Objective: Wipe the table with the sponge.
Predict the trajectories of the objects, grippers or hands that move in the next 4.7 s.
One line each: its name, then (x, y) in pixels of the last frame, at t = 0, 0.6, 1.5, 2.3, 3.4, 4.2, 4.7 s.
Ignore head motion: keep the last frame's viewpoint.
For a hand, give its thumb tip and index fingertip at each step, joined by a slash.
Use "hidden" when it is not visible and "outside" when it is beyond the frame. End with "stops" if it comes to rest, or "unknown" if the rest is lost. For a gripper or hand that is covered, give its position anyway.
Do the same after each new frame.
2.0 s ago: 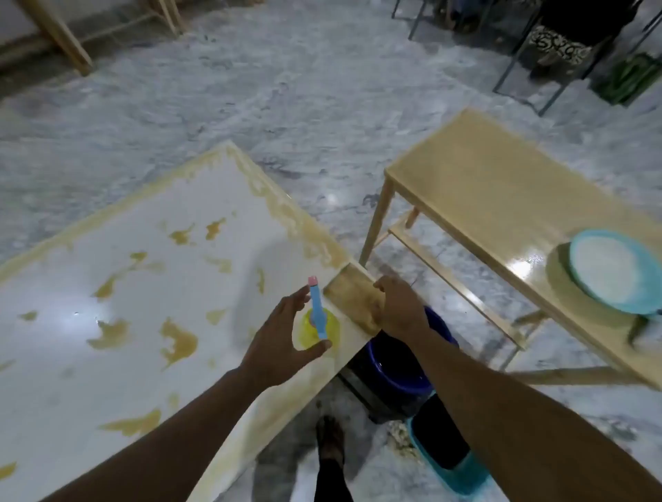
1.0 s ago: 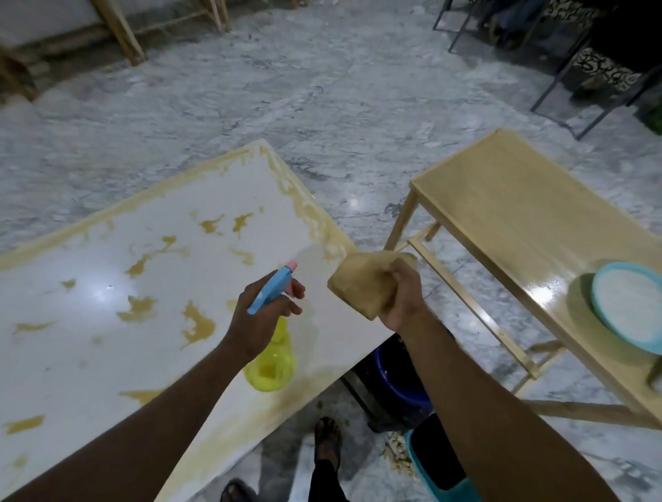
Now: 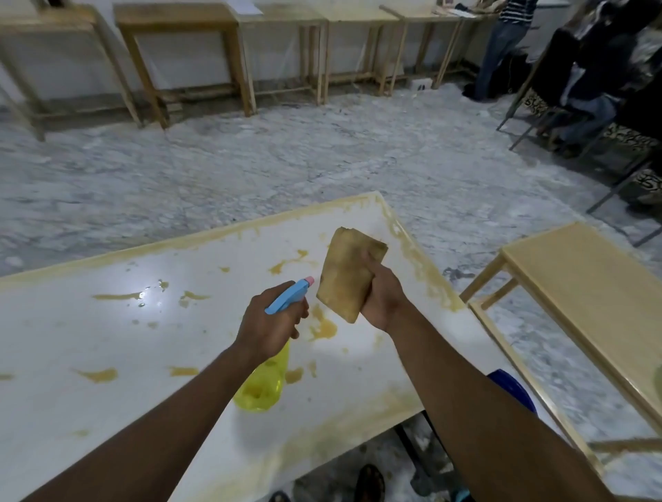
yellow spray bottle with blue nozzle: (268, 360) (268, 337) (332, 253) (349, 255) (361, 326) (333, 322) (309, 268)
flat tan sponge: (350, 273) (342, 253) (361, 187) (367, 226) (426, 335) (407, 267) (343, 196)
left hand: (300, 300)/(317, 279) (293, 282)/(306, 258) (332, 227)/(333, 223) (352, 231)/(352, 225) (376, 298)/(383, 289) (346, 290)/(356, 285) (313, 240)/(319, 233)
right hand: (365, 249)/(342, 258) (354, 226)/(336, 239) (366, 192)/(360, 184) (358, 237)/(353, 219) (415, 354)/(407, 328) (411, 252)/(402, 260) (340, 197)/(344, 195)

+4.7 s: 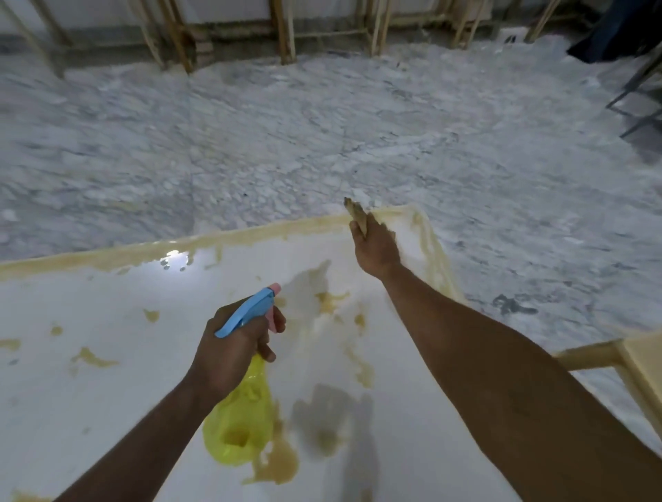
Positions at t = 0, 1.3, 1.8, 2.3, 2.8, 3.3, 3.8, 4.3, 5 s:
yellow spray bottle with blue nozzle: (242, 391) outside outside outside (147, 419) (146, 398) (116, 485) outside outside
flat tan sponge: (357, 215) (362, 472) outside (377, 459) (359, 213) (281, 259) (264, 334) (275, 491) outside
left hand: (263, 330)/(284, 307) outside outside outside (167, 350)/(196, 336) (156, 331)/(183, 309) (144, 408)/(177, 388) outside outside
right hand: (350, 220)/(361, 212) outside/(327, 457) outside (397, 434)/(365, 431) (347, 215)/(345, 227) (251, 267)/(258, 241) (238, 356)/(234, 322) outside/(240, 477) outside

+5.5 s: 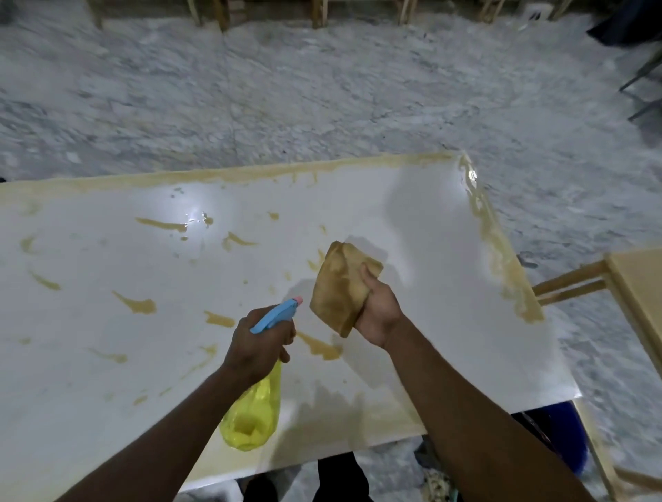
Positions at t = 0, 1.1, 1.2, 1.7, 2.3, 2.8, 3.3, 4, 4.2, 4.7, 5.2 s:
yellow spray bottle with blue nozzle: (255, 391) (260, 265) (254, 267) (234, 313) (206, 428) outside (151, 420) (169, 302) (167, 313) (150, 374) outside
flat tan sponge: (344, 287) (324, 191) (312, 194) (303, 248) (325, 358) (317, 399) (296, 278) (253, 200) (245, 208) (248, 278) (250, 384)
left hand: (288, 321)/(301, 300) (257, 225)/(269, 215) (252, 227)/(264, 219) (237, 269)/(253, 261) (225, 380)/(248, 355) (191, 440)/(208, 438) (165, 355)/(184, 341) (165, 259)/(184, 251) (161, 267)/(176, 247) (152, 324)/(173, 304) (129, 436)/(144, 437)
right hand: (364, 266)/(338, 273) (302, 193)/(306, 175) (289, 201)/(292, 179) (287, 269)/(282, 243) (307, 384)/(301, 350) (309, 414)/(309, 394) (296, 260)/(289, 284) (227, 200)/(231, 186) (221, 216)/(221, 196) (226, 295)/(222, 267) (224, 409)/(219, 372)

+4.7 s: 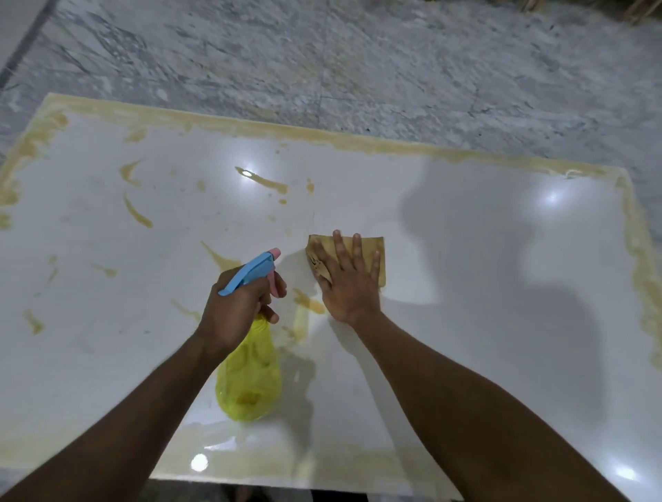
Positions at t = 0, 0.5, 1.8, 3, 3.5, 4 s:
yellow spray bottle with blue nozzle: (249, 352) outside (204, 276) (143, 381) outside outside
flat tan sponge: (346, 261) (335, 383) (334, 127) (277, 242) (256, 379) (241, 445)
left hand: (259, 294)/(283, 276) (221, 421)/(238, 428) (215, 218)/(236, 206) (159, 314)/(179, 305) (92, 464)/(130, 435) outside
right hand: (320, 274)/(321, 241) (302, 403)/(304, 360) (331, 134)/(337, 123) (248, 253)/(248, 221) (222, 399)/(223, 354) (235, 421)/(233, 423)

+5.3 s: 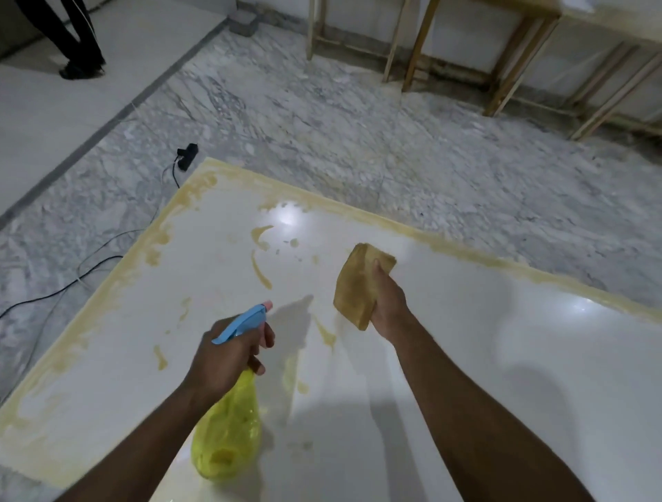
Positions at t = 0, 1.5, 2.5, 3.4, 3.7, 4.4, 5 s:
yellow spray bottle with blue nozzle: (231, 408) outside (184, 453) (130, 414) outside outside (53, 427)
flat tan sponge: (362, 284) (288, 438) (323, 282) (268, 277) (240, 346) (178, 438) (264, 235)
left hand: (251, 337)/(270, 332) (159, 492)/(178, 497) (204, 374)/(223, 368) (135, 352)/(162, 346) (83, 431)/(108, 413) outside (90, 347)/(101, 339)
right hand: (373, 258)/(357, 266) (253, 458)/(261, 413) (329, 254)/(322, 265) (239, 287)/(248, 258) (207, 361)/(216, 323) (173, 445)/(187, 440) (259, 216)/(267, 221)

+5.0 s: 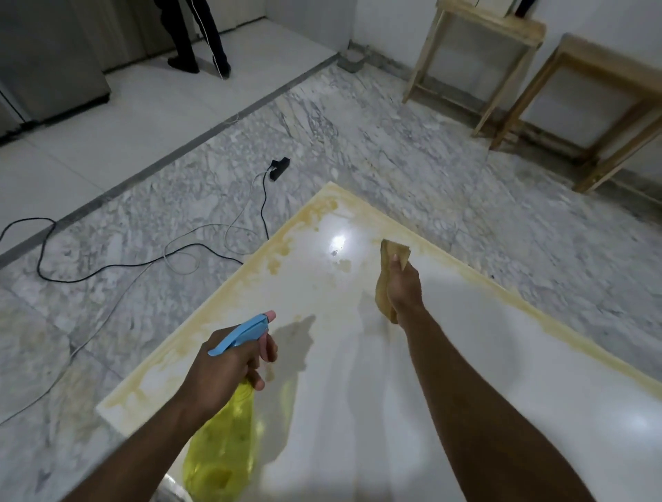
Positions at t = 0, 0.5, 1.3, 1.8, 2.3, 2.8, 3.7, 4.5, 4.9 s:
yellow spray bottle with blue nozzle: (225, 426) (250, 348) (163, 422) outside outside outside outside outside outside
flat tan sponge: (392, 274) (379, 257) (294, 307) (221, 413) (255, 456) outside outside outside outside
left hand: (257, 353)/(276, 350) (270, 296)/(288, 289) (186, 347)/(210, 340) (81, 450)/(111, 446) outside outside outside outside outside
right hand: (397, 256)/(394, 260) (351, 240)/(368, 230) (260, 308)/(273, 278) (176, 430)/(187, 380) (267, 422)/(244, 431) outside/(412, 497) outside outside outside

